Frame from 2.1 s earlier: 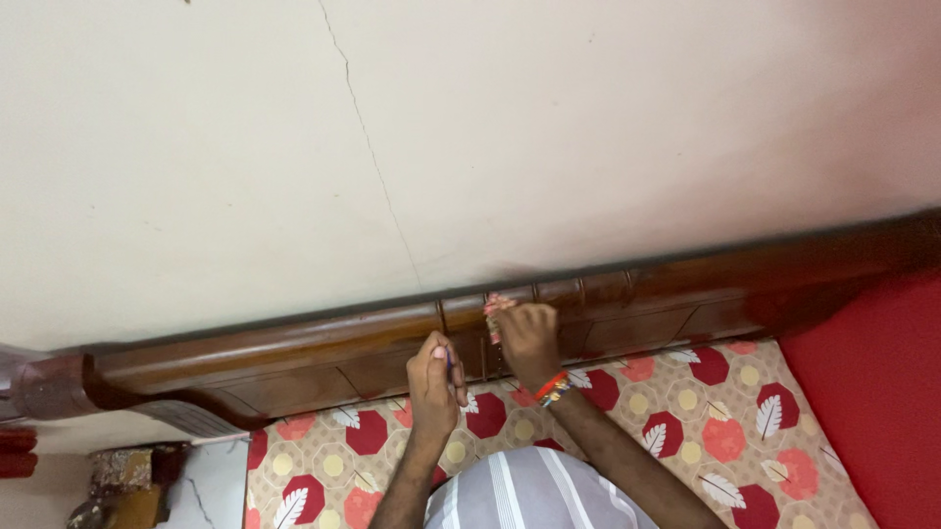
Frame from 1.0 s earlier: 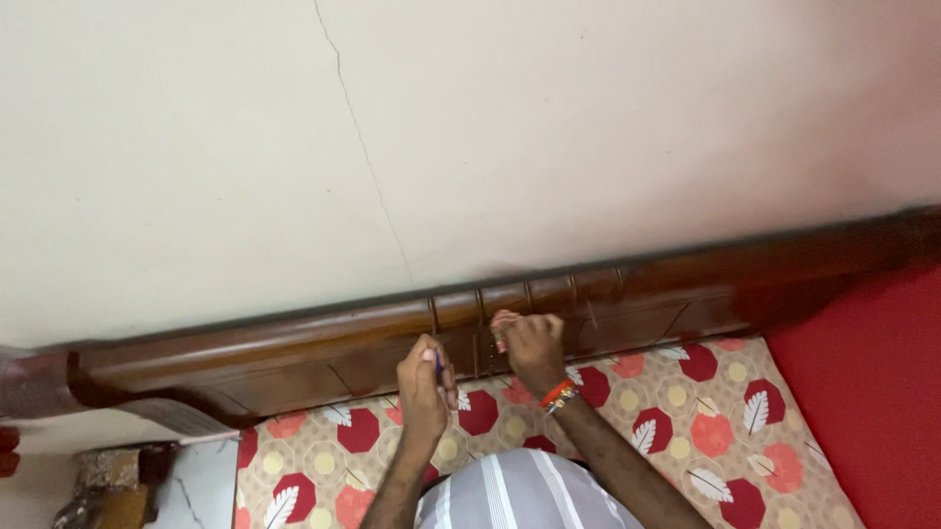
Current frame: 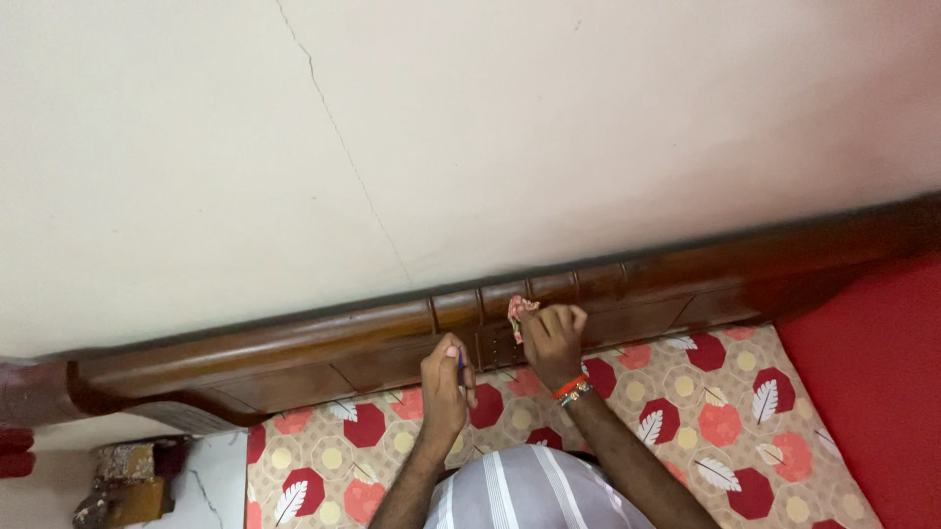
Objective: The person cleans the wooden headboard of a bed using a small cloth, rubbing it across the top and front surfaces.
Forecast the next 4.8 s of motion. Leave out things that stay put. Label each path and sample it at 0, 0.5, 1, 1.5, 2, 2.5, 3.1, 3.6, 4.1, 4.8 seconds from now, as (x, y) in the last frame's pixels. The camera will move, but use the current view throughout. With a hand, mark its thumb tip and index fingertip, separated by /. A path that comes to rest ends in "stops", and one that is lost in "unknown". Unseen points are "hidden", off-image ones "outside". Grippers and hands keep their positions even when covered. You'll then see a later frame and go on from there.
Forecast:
small red patterned cloth: (519, 313) (507, 329) (529, 314) (553, 287) (558, 317) (541, 312) (557, 288) (554, 321) (530, 328) (513, 331)
left hand: (447, 345)/(465, 368) (446, 342)/(465, 364) (448, 344)/(468, 367) (454, 343)/(470, 368) (457, 343)/(472, 367) (457, 341)/(474, 364) (464, 343)/(479, 369) (470, 342)/(484, 368) (468, 345)/(483, 368) (449, 339)/(467, 361)
right hand: (518, 324)/(519, 319) (509, 332)/(512, 332) (541, 314)/(541, 310) (550, 297)/(552, 288) (553, 321)/(556, 312) (543, 315)/(547, 302) (555, 303)/(558, 287) (551, 323)/(556, 315) (545, 331)/(542, 325) (528, 325)/(524, 328)

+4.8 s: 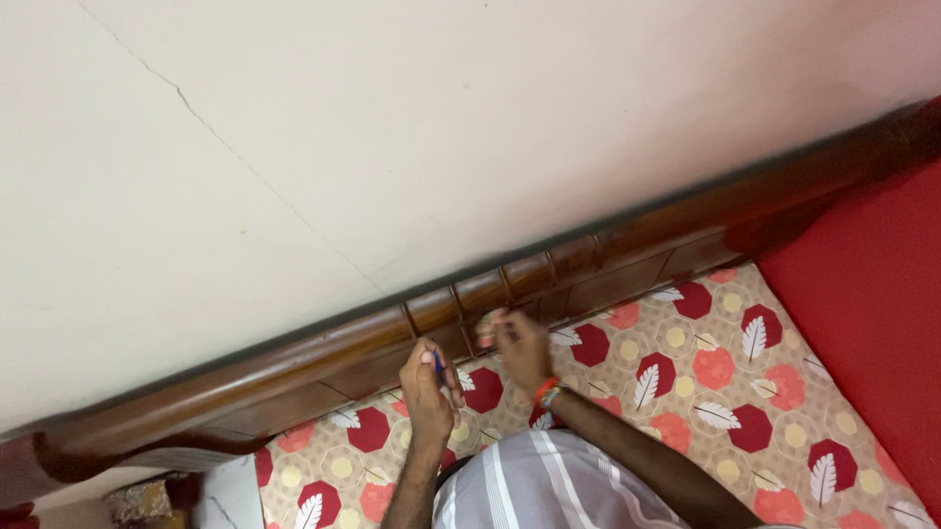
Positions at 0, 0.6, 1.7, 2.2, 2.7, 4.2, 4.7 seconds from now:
small red patterned cloth: (490, 325) (549, 279) (546, 301) (555, 297) (542, 284) (547, 324) (436, 303)
small blue-topped spray bottle: (440, 369) (445, 368) (446, 367) (447, 370) (446, 372) (448, 381) (393, 410)
left hand: (421, 351)/(445, 368) (426, 354)/(446, 372) (428, 348)/(450, 366) (429, 351)/(451, 368) (428, 350)/(450, 370) (428, 363)/(451, 380) (368, 399)/(399, 404)
right hand: (503, 315)/(500, 319) (545, 295)/(542, 274) (544, 306)/(545, 305) (559, 291)/(558, 280) (548, 279)/(545, 268) (552, 316)/(549, 313) (442, 303)/(436, 292)

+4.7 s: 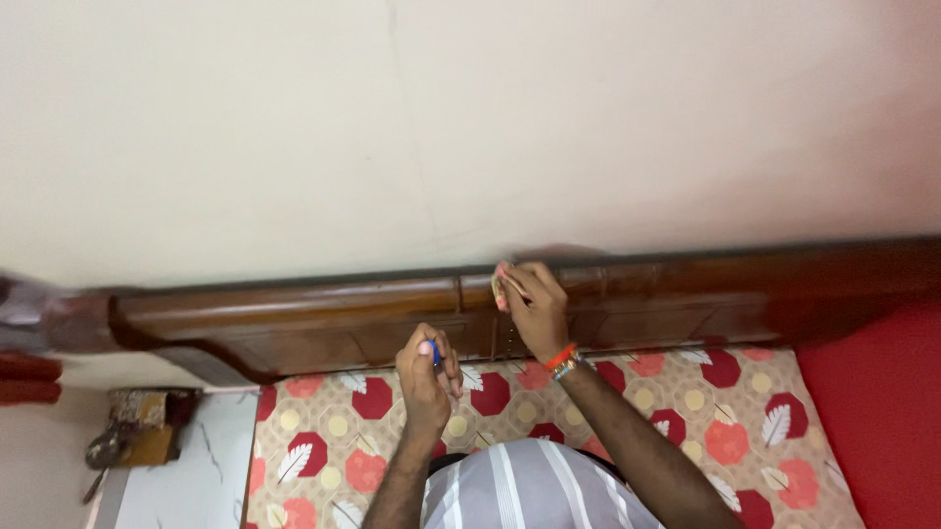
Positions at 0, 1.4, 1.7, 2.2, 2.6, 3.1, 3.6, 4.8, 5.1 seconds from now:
small red patterned cloth: (501, 284) (440, 299) (447, 279) (507, 331) (488, 282) (484, 294) (487, 282) (493, 289) (496, 309)
small blue-topped spray bottle: (437, 359) (401, 352) (401, 351) (413, 347) (429, 345) (451, 330) (466, 326) (480, 334) (480, 336)
left hand: (421, 340)/(443, 356) (381, 337)/(407, 349) (383, 335)/(408, 348) (397, 330)/(421, 347) (414, 327)/(435, 346) (438, 312)/(456, 333) (455, 306)/(469, 328) (468, 315)/(486, 335) (469, 318)/(486, 339)
right hand: (506, 286)/(505, 274) (456, 317)/(441, 308) (453, 297)/(441, 283) (513, 331)/(507, 316) (486, 302)/(483, 281) (483, 294)/(481, 281) (489, 287)/(486, 275) (497, 295)/(495, 283) (505, 310)/(497, 297)

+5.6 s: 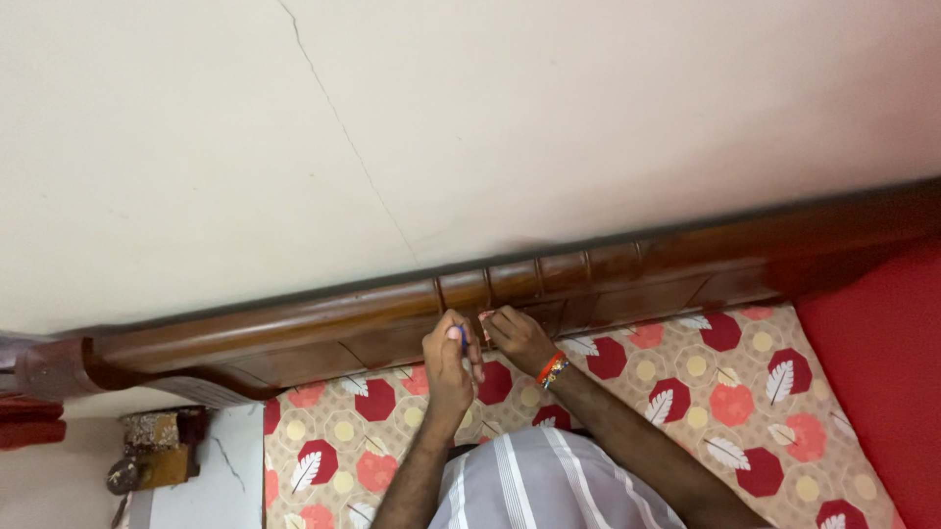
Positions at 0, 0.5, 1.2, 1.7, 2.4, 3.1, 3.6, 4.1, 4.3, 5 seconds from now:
small red patterned cloth: (485, 326) (526, 284) (539, 333) (572, 294) (576, 288) (623, 295) (614, 308) (595, 333) (602, 276) (592, 300)
small blue-topped spray bottle: (465, 342) (466, 351) (469, 351) (469, 355) (483, 352) (476, 352) (478, 352) (478, 357) (480, 361) (488, 360)
left hand: (451, 326)/(471, 343) (455, 329)/(471, 350) (458, 331)/(474, 353) (459, 332)/(475, 354) (473, 329)/(487, 351) (469, 328)/(483, 352) (470, 330)/(483, 354) (470, 335)/(485, 359) (471, 338)/(487, 362) (477, 343)/(491, 367)
right hand: (489, 328)/(482, 317) (536, 288)/(533, 272) (545, 338)/(543, 329) (580, 293)/(580, 277) (583, 295)/(582, 288) (631, 293)/(634, 278) (622, 306)/(624, 298) (605, 330)/(608, 321) (618, 290)/(622, 274) (604, 308)/(597, 293)

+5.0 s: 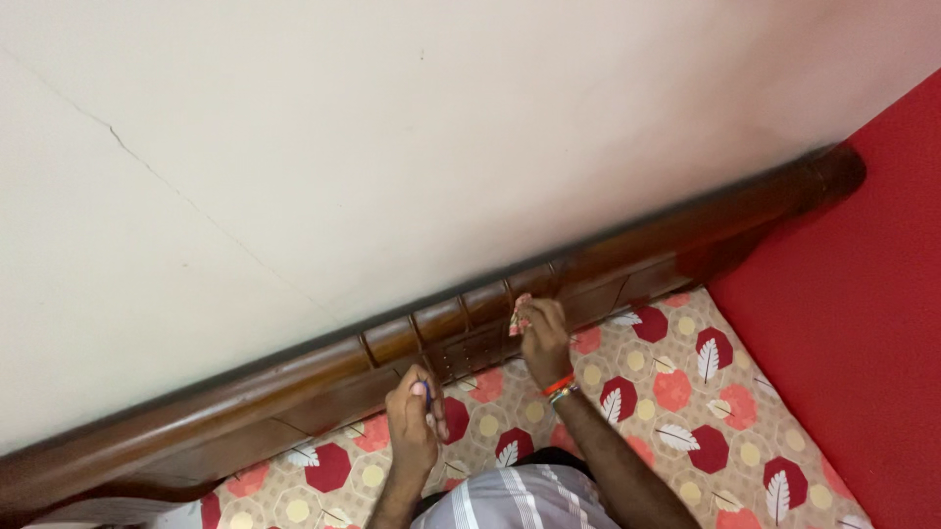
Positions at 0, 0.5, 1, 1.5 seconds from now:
small red patterned cloth: (519, 313) (499, 335) (562, 315) (537, 317)
small blue-topped spray bottle: (428, 397) (413, 405) (419, 404) (494, 387)
left hand: (412, 383)/(432, 403) (398, 387)/(421, 403) (407, 382)/(429, 400) (486, 368)/(499, 395)
right hand: (531, 318)/(521, 306) (506, 340)/(497, 333) (566, 315)/(566, 304) (551, 315)/(549, 296)

